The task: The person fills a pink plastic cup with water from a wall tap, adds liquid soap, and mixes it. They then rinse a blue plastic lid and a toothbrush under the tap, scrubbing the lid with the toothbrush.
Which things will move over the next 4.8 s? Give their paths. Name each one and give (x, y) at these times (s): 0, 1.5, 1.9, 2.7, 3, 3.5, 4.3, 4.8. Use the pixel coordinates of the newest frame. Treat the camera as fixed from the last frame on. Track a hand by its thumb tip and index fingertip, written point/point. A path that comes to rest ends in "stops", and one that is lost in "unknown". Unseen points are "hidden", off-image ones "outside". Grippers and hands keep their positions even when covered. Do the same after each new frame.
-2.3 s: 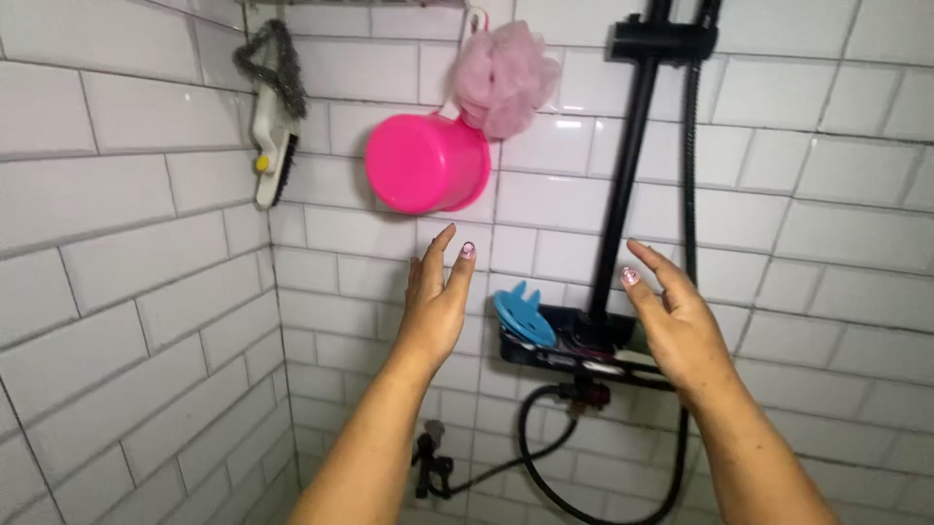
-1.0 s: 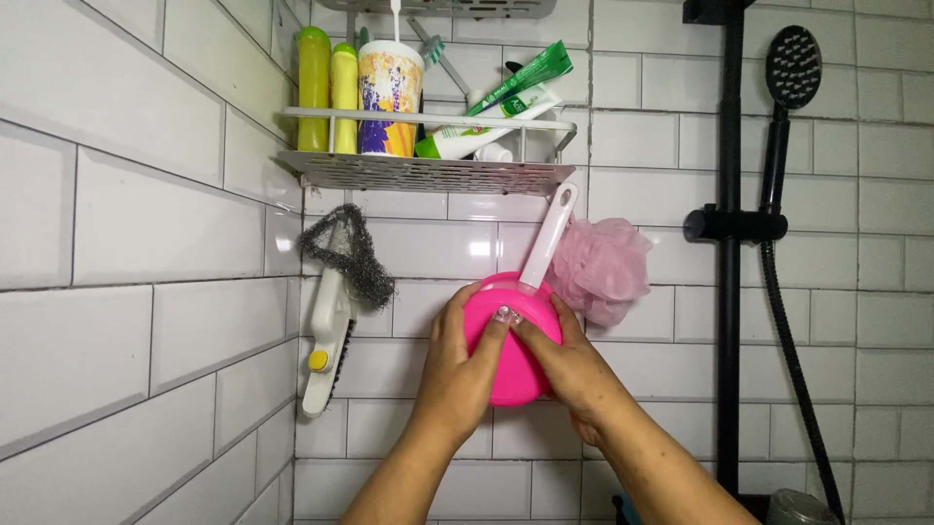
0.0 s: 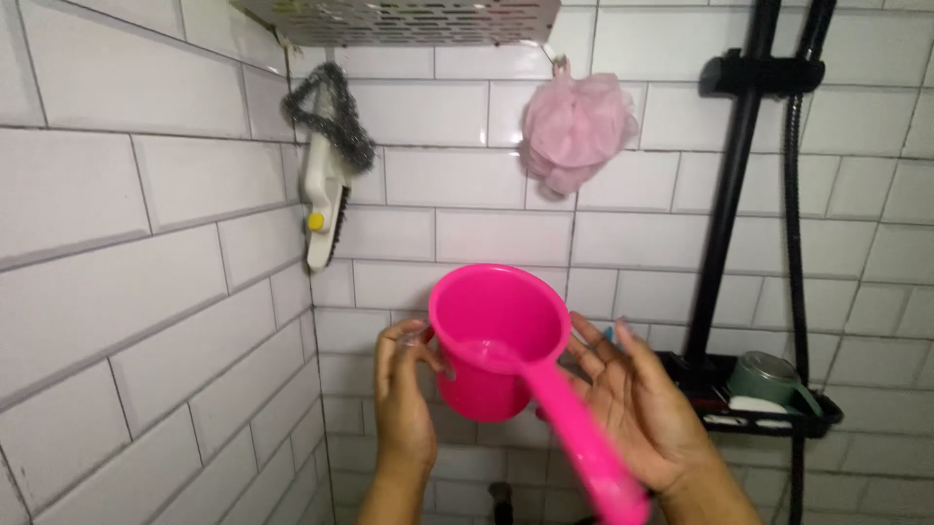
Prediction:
pink plastic cup with handle: (498, 343) outside outside outside outside outside outside outside
black tap lever: (503, 507) (503, 507) (503, 492) (509, 497) (510, 501) (521, 501) (522, 496) (529, 493)
left hand: (409, 337)/(423, 325) outside outside outside outside outside outside outside
right hand: (622, 323)/(560, 319) (514, 483)/(517, 481) (495, 506)/(524, 494) (501, 511)/(527, 522) (505, 515)/outside (530, 505)/(549, 508) (536, 494)/(558, 497) (556, 511)/(569, 500)

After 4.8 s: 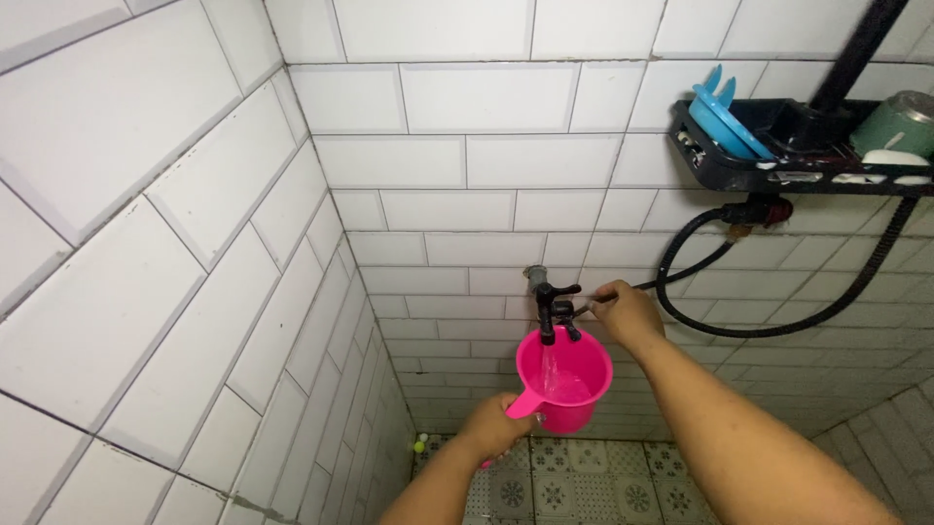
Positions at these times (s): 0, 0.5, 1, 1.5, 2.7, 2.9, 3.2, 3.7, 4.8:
black tap lever: (560, 292) (560, 292) (560, 292) (560, 292) (560, 292) (560, 292) (560, 292) (560, 292) (542, 302)
right hand: (589, 306)/(601, 295) (608, 318)/(618, 304) (599, 311)/(587, 285) (603, 311)/(580, 281) (587, 324)/(578, 280) (584, 326)/(580, 284) (585, 325)/(580, 282) (585, 326)/(577, 283) (562, 356)/(539, 316)

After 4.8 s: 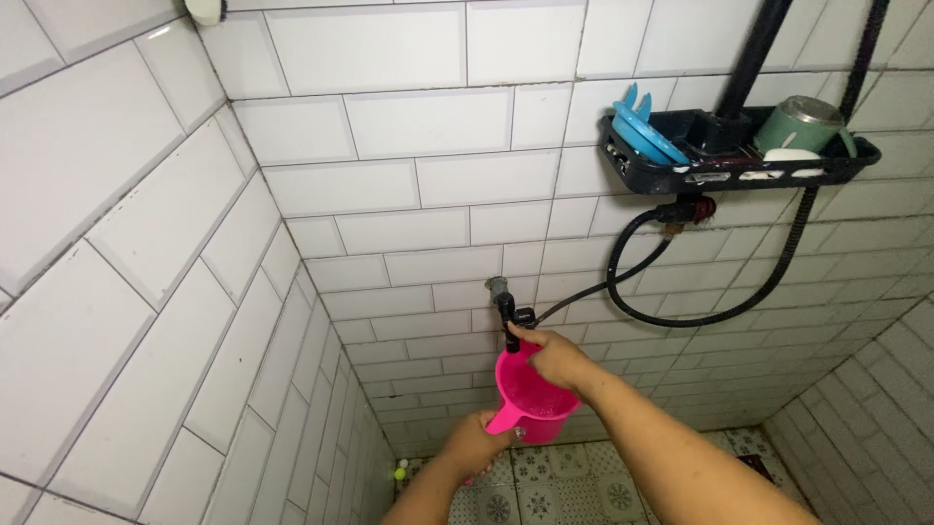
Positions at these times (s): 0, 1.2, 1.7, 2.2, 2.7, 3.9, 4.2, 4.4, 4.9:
pink plastic cup with handle: (536, 394) outside outside outside outside outside outside outside outside
black tap lever: (506, 312) (542, 323) hidden hidden hidden hidden hidden hidden hidden
left hand: (519, 432)/(513, 428) outside outside outside outside outside outside outside outside
right hand: (530, 363)/(506, 327) outside outside outside outside outside outside outside outside

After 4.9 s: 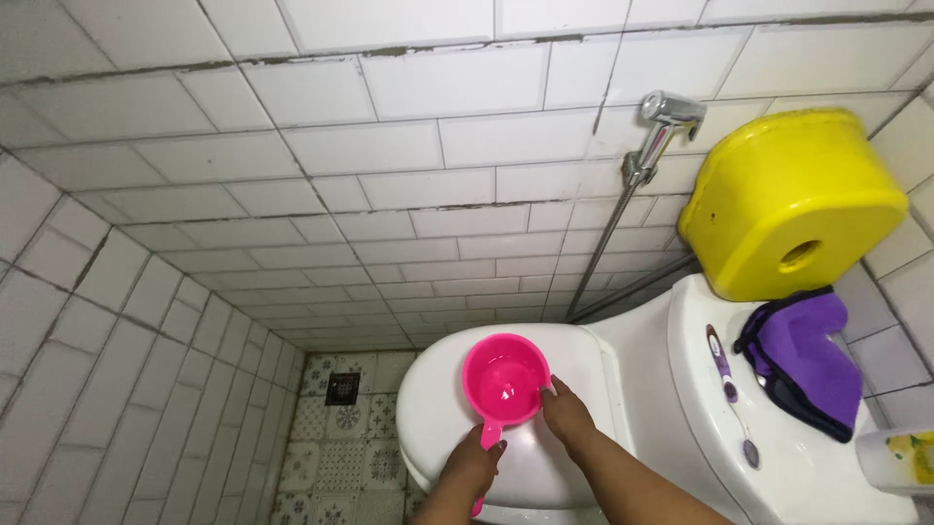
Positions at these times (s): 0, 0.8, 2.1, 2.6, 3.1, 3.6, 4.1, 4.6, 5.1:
pink plastic cup with handle: (506, 379) (515, 400) stops
teal SoSoft soap bottle: hidden hidden hidden outside outside outside outside (632, 482) (605, 449)
white bottle cap: hidden hidden hidden outside outside outside outside (540, 389) (425, 355)
left hand: (503, 444)/(494, 428) (608, 404)/(554, 352) (595, 520)/(601, 490) (592, 520)/(598, 491) outside outside outside/(780, 508) (584, 412)/(534, 364) (421, 327)/(420, 356)
right hand: (544, 389)/(553, 377) (663, 399)/(684, 368) (582, 512)/(601, 496) outside/(630, 518) outside outside outside (603, 516)/(636, 411) (569, 467)/(579, 380)

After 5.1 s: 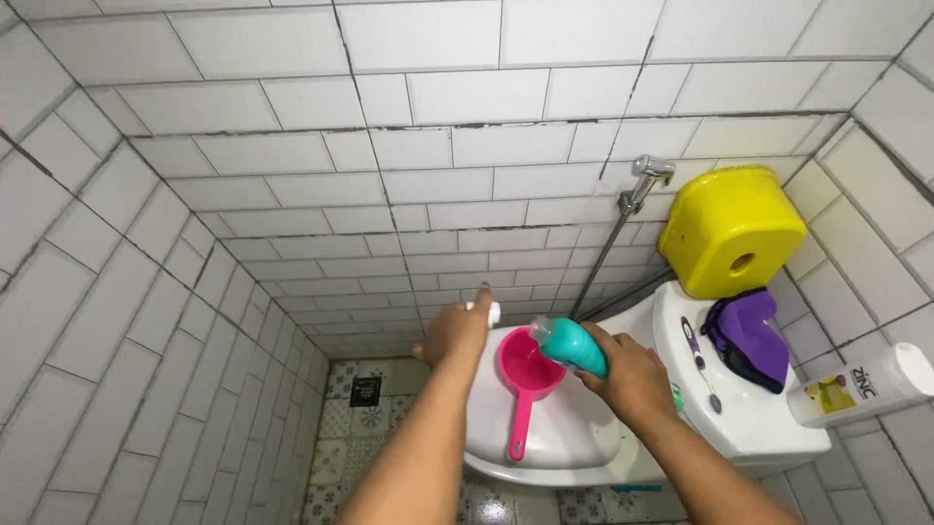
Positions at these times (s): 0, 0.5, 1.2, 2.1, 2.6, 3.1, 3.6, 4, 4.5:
teal SoSoft soap bottle: (603, 365) (624, 369) (620, 360) (611, 345) (607, 343) (585, 358) (584, 354) (588, 345) (596, 338)
white bottle cap: (486, 312) (472, 337) (475, 339) (482, 340) (481, 339) (494, 330) (513, 321) (520, 316) (541, 299)
left hand: (487, 292)/(479, 316) (491, 328)/(471, 338) (494, 330)/(475, 341) (504, 332)/(477, 334) (503, 333)/(479, 335) (509, 322)/(488, 322) (519, 310)/(505, 311) (527, 304)/(510, 298) (557, 303)/(536, 273)
right hand: (581, 378)/(585, 324) (600, 368)/(591, 339) (598, 357)/(586, 336) (586, 345)/(574, 322) (585, 341)/(570, 315) (571, 362)/(583, 321) (576, 367)/(587, 319) (580, 367)/(586, 315) (583, 358)/(596, 307)

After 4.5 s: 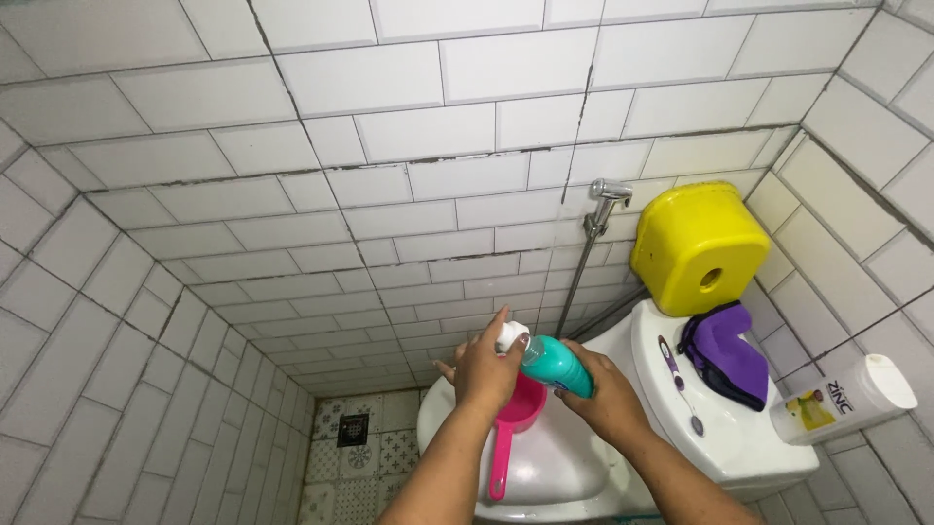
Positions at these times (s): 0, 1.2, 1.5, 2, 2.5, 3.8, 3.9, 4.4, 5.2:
teal SoSoft soap bottle: (569, 373) (670, 352) (732, 353) (802, 313) (765, 307) (758, 297) (762, 293) (777, 300) (777, 300)
white bottle cap: (511, 337) (683, 276) (766, 272) (852, 249) (807, 259) (799, 254) (809, 250) (811, 262) (811, 262)
purple and black cloth: (725, 354) (725, 354) (725, 354) (744, 354) (748, 342) (754, 342) (740, 344) stops
left hand: (526, 340)/(505, 311) (707, 292)/(677, 261) (787, 287)/(775, 253) (724, 316)/(714, 321) (733, 317)/(715, 323) (739, 330)/(735, 346) (744, 350)/(731, 366) (660, 346)/(656, 347) (527, 443)/(508, 444)
right hand: (558, 395)/(567, 341) (696, 349)/(698, 306) (797, 347)/(786, 288) (837, 281)/(895, 251) (800, 286)/(846, 265) (816, 260)/(853, 227) (821, 263)/(848, 228) (756, 296)/(761, 270) (586, 337)/(581, 316)

